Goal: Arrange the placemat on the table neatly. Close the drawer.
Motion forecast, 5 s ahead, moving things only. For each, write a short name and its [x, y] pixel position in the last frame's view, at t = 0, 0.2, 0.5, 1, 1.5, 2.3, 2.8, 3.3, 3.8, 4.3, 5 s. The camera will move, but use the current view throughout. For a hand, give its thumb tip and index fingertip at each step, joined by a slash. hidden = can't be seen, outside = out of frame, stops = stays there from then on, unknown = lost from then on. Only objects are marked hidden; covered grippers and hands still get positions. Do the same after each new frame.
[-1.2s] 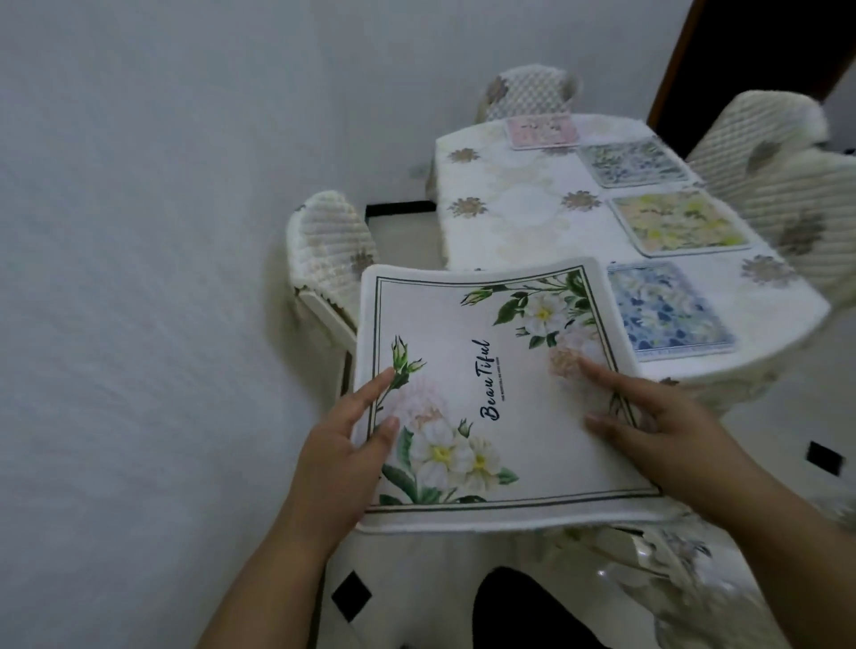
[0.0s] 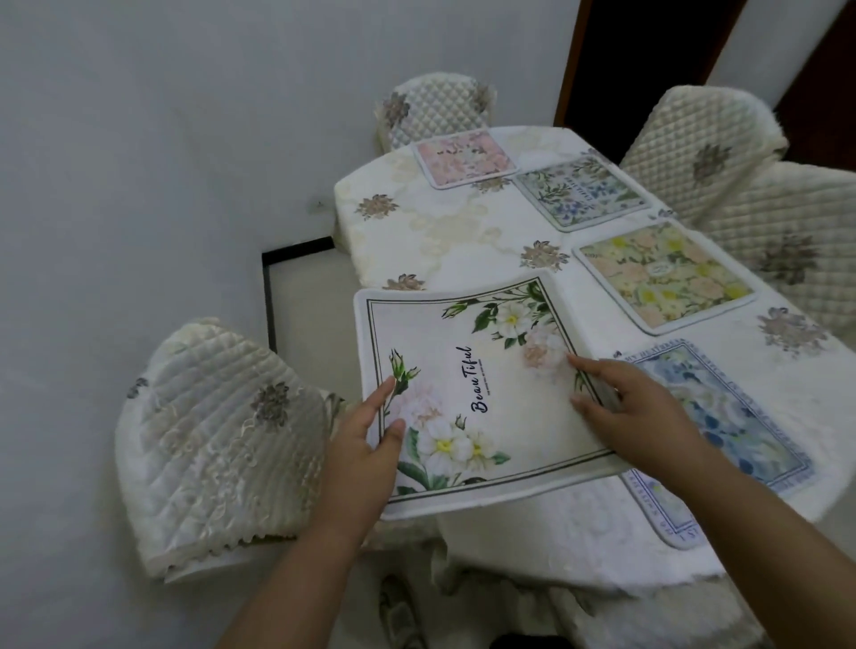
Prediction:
white floral placemat with 'Beautiful' text: [479, 385] [460, 332] [460, 310] [461, 319] [459, 320] [462, 323] [462, 323] [462, 323] hidden hidden hidden
left hand: [402, 416]/[401, 374] [398, 358]/[397, 325] [420, 329]/[411, 306] [447, 359]/[428, 329] [434, 334]/[411, 318] [432, 303]/[406, 286] [533, 317]/[531, 277] outside unknown
right hand: [574, 394]/[568, 352] [540, 353]/[538, 317] [530, 322]/[524, 295] [502, 348]/[498, 325] [497, 318]/[504, 299] [509, 267]/[512, 254] [651, 341]/[674, 311] outside unknown

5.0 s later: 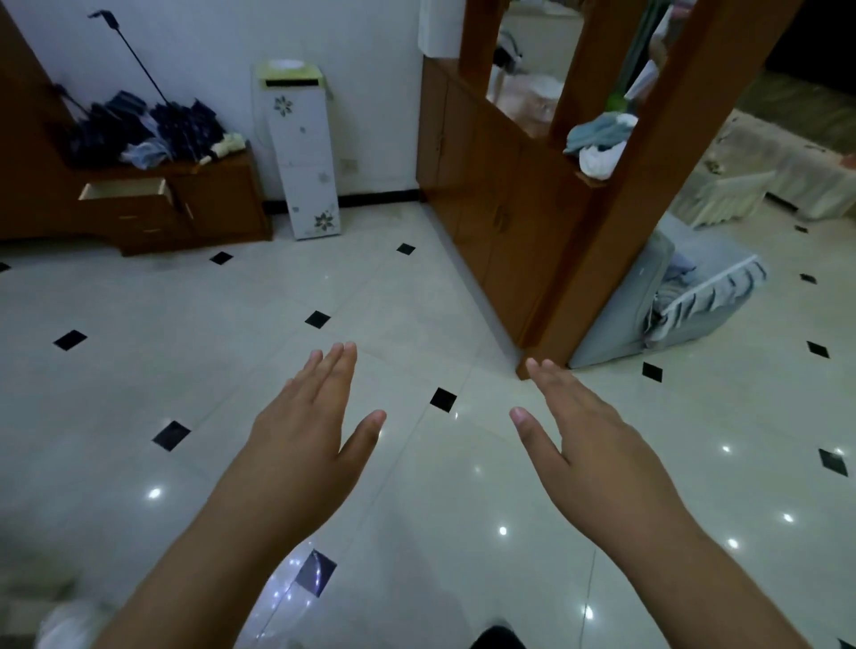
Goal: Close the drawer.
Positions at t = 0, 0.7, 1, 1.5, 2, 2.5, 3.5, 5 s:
left hand: [378, 399]/[343, 325] [215, 201]/[156, 187] [131, 169]/[79, 161] [27, 127]/outside outside outside [83, 178]/[80, 178] [103, 199]/[97, 191]
right hand: [520, 408]/[530, 352] [285, 160]/[277, 142] [201, 139]/[195, 123] [112, 109]/[115, 100] [16, 69]/[17, 62] [10, 72]/[27, 69] [114, 176]/[133, 180] [143, 195]/[144, 195]

